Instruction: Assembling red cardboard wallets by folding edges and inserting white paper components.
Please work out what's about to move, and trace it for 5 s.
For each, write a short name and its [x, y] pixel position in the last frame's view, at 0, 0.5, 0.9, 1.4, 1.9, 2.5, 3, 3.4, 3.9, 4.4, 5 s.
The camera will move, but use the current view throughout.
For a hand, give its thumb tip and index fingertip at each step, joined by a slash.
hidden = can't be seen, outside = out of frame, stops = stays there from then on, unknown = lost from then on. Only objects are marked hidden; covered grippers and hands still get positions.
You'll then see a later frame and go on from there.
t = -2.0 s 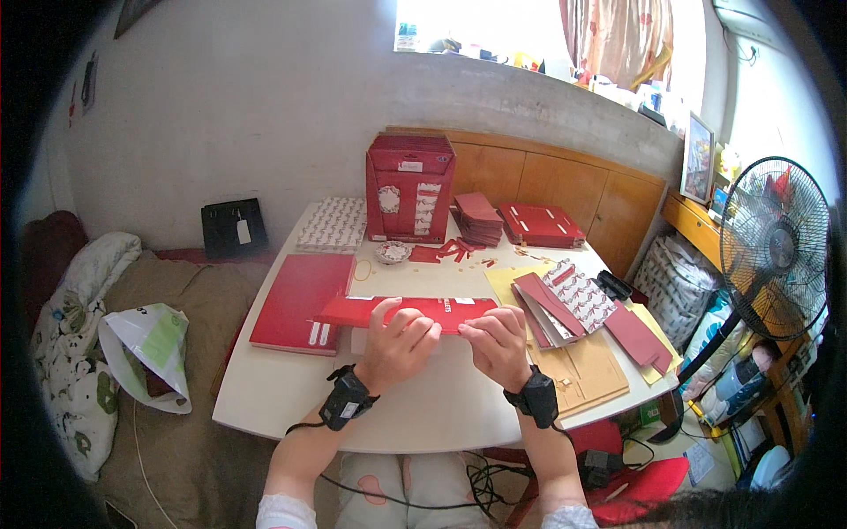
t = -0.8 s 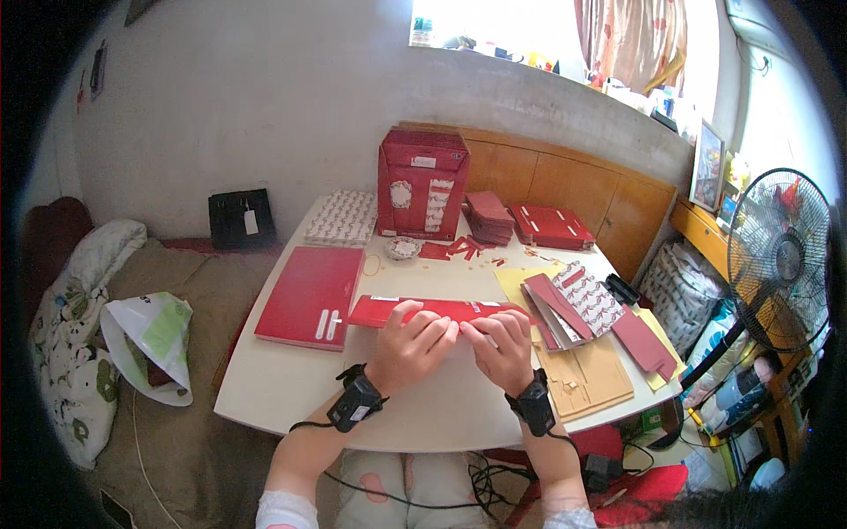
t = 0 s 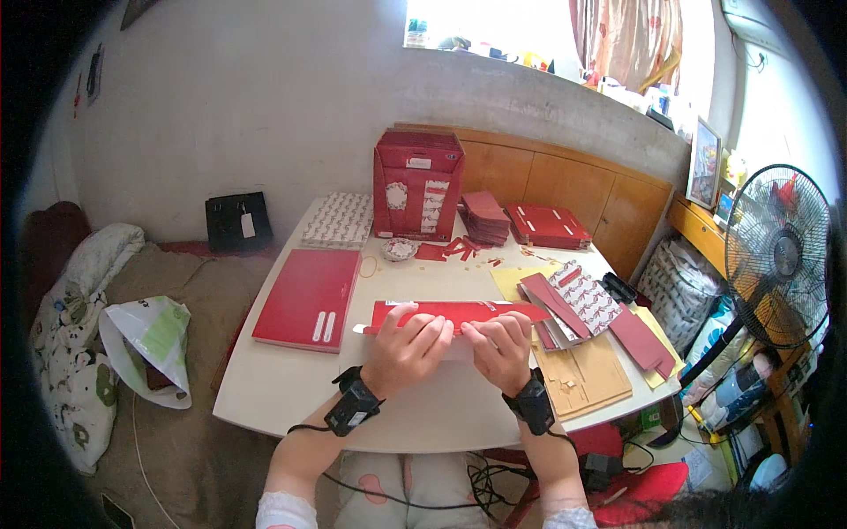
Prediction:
red cardboard wallet sleeve: [454, 316] [462, 315] [471, 315] [477, 315] [484, 318] [464, 314] [455, 317] [436, 308] [434, 340] [424, 378] [420, 376]
left hand: [443, 335]/[446, 326] [433, 323]/[437, 315] [442, 334]/[445, 328] [439, 327]/[438, 323] [441, 335]/[443, 331] [419, 314]/[423, 310] [384, 281]/[384, 275] [351, 257]/[353, 257] [390, 287]/[381, 282] [414, 312]/[402, 312] [398, 301]/[395, 305]
right hand: [471, 335]/[465, 328] [487, 325]/[480, 317] [470, 336]/[465, 328] [480, 327]/[477, 320] [479, 332]/[472, 326] [505, 311]/[510, 292] [541, 289]/[570, 266] [514, 292]/[508, 286] [502, 304]/[496, 302] [476, 328]/[468, 327] [495, 307]/[480, 318]

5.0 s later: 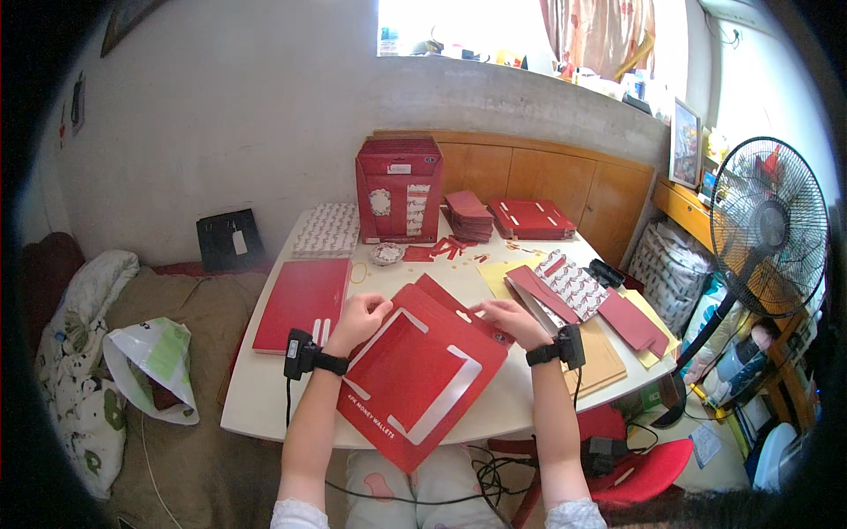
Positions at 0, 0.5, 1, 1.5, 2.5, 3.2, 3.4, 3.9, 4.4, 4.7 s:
red cardboard wallet sleeve: [417, 373] [419, 331] [418, 335] [412, 352] [434, 289] [417, 306] [416, 309] [415, 311] [419, 310] [425, 320]
left hand: [389, 303]/[387, 307] [364, 280]/[367, 295] [366, 284]/[375, 292] [397, 306]/[405, 306] [395, 295]/[390, 271] [436, 326]/[434, 301] [437, 327]/[435, 305] [438, 331]/[438, 313] [425, 320]/[415, 297] [428, 328]/[417, 307]
right hand: [483, 301]/[470, 313] [488, 290]/[465, 295] [482, 289]/[463, 280] [472, 320]/[489, 256] [475, 302]/[485, 296] [455, 333]/[444, 311] [454, 333]/[444, 316] [454, 334]/[446, 319] [465, 331]/[455, 316] [488, 349]/[450, 326]

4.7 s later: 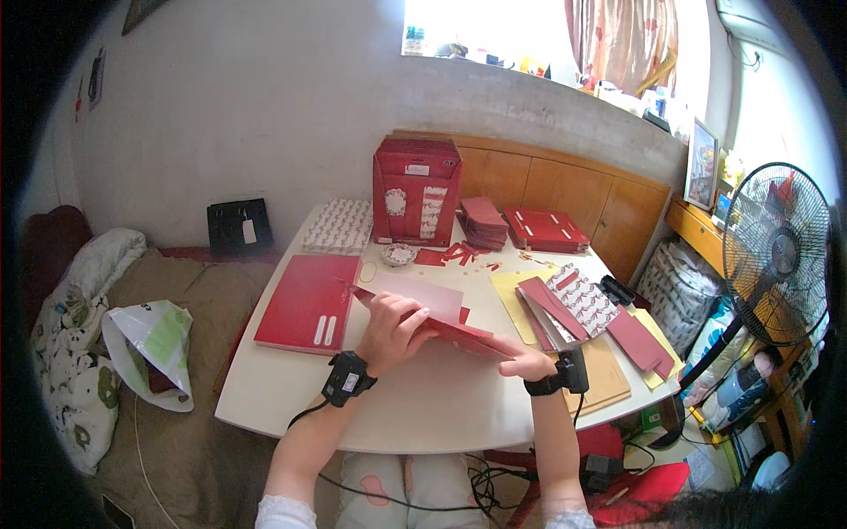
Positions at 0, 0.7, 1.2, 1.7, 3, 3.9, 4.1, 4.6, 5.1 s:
red cardboard wallet sleeve: [434, 325] [432, 330] [429, 330] [432, 331] [455, 306] [464, 310] [460, 310] [456, 313] [467, 302]
left hand: [436, 333]/[426, 312] [447, 348]/[440, 321] [438, 337]/[438, 328] [437, 336]/[439, 336] [379, 273]/[381, 282] [441, 328]/[446, 318] [443, 329]/[449, 320] [446, 336]/[448, 326] [438, 332]/[435, 317]

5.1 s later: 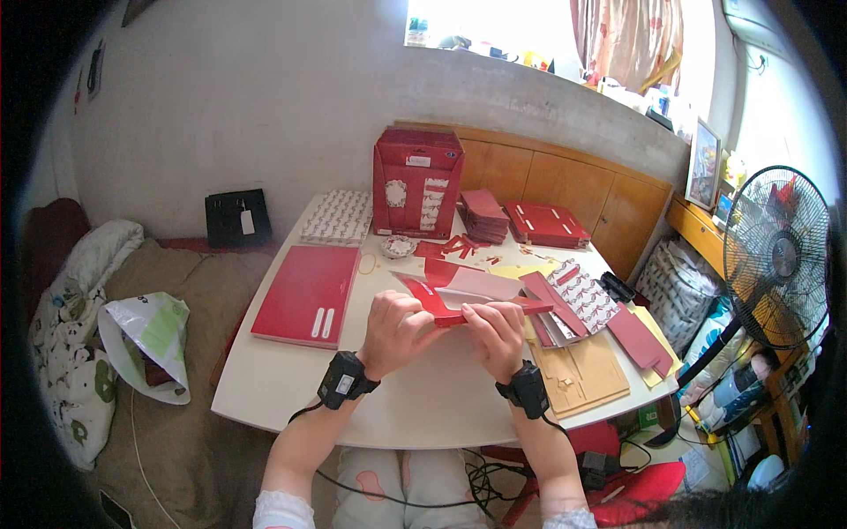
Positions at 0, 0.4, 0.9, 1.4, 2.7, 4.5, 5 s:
red cardboard wallet sleeve: [468, 296] [464, 298] [460, 294] [454, 296] [442, 308] [415, 300] [408, 300]
left hand: [438, 327]/[436, 311] [438, 327]/[443, 323] [423, 317]/[425, 314] [434, 321]/[436, 319] [387, 293]/[378, 288] [440, 329]/[440, 325] [438, 328]/[439, 324]
right hand: [472, 326]/[465, 308] [465, 327]/[457, 313] [476, 314]/[471, 299] [472, 324]/[460, 309] [470, 325]/[458, 316] [457, 325]/[455, 323] [460, 325]/[465, 327]

